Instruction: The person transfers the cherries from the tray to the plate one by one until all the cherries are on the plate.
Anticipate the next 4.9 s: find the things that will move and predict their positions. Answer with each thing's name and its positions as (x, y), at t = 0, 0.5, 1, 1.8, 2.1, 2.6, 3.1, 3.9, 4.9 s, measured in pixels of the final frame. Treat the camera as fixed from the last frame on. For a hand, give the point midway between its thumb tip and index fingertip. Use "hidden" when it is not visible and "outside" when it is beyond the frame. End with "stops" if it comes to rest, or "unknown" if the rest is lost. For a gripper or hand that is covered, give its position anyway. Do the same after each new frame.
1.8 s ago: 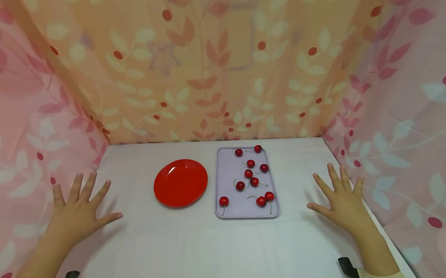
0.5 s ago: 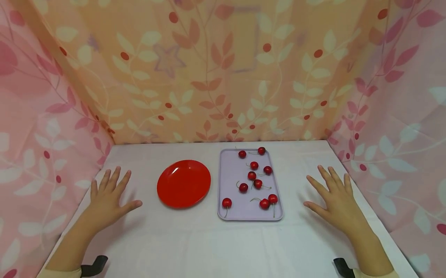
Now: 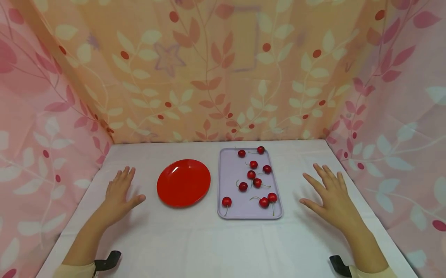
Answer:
left hand: (137, 183) (144, 182) (153, 182) (156, 187) (158, 189) (163, 192) stops
right hand: (303, 190) (295, 189) (286, 188) (263, 189) (253, 191) (236, 195) (228, 205) (226, 214) (231, 201)

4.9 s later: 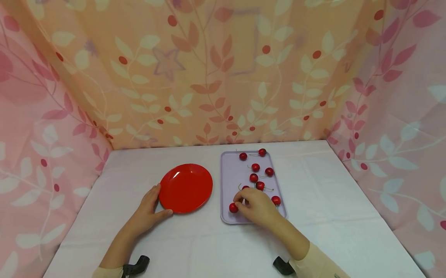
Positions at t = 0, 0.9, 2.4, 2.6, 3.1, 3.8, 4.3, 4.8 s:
red cherry: (233, 208) (239, 201) (215, 176) (212, 175) (199, 178) (183, 184) (175, 192) (173, 194)
right hand: (235, 205) (239, 195) (213, 171) (208, 170) (193, 173) (177, 181) (169, 187) (171, 188)

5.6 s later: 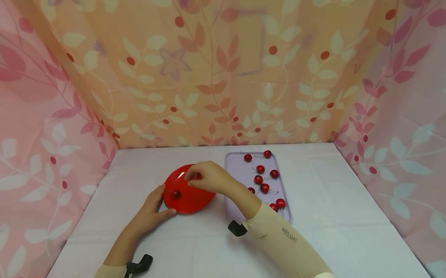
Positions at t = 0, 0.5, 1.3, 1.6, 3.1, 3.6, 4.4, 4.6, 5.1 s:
red cherry: (261, 169) (261, 169) hidden hidden (256, 166) (252, 170) (241, 171) (236, 173) (222, 178)
right hand: (186, 183) (205, 184) (237, 168) (246, 164) (251, 170) (252, 165) (241, 166) (236, 168) (222, 173)

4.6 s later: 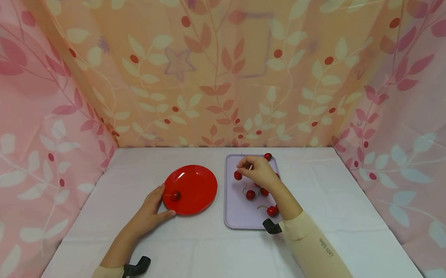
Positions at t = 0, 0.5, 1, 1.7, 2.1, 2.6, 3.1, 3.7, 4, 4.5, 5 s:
red cherry: (238, 175) (224, 180) (209, 183) (192, 191) (187, 197) (184, 201) stops
right hand: (238, 170) (224, 175) (207, 178) (189, 187) (183, 193) (179, 200) (186, 196) (198, 196) (213, 194) (238, 192) (263, 200)

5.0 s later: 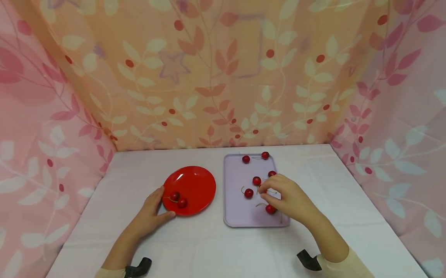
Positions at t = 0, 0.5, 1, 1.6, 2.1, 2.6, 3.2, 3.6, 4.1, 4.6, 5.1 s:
right hand: (260, 197) (276, 204) (279, 212) (279, 216) (279, 214) (284, 203) (282, 202) (281, 202) stops

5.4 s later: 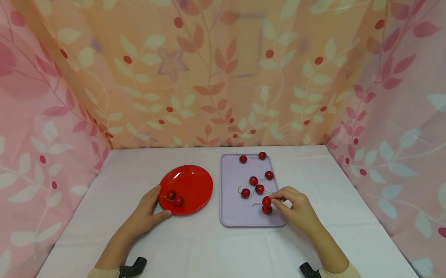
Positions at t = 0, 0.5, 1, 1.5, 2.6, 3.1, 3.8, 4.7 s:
red cherry: (266, 202) (256, 195) (244, 189) (230, 181) (211, 189) (196, 191) (194, 198) (190, 199)
right hand: (271, 201) (262, 195) (248, 189) (234, 181) (212, 189) (197, 189) (191, 195) (195, 190)

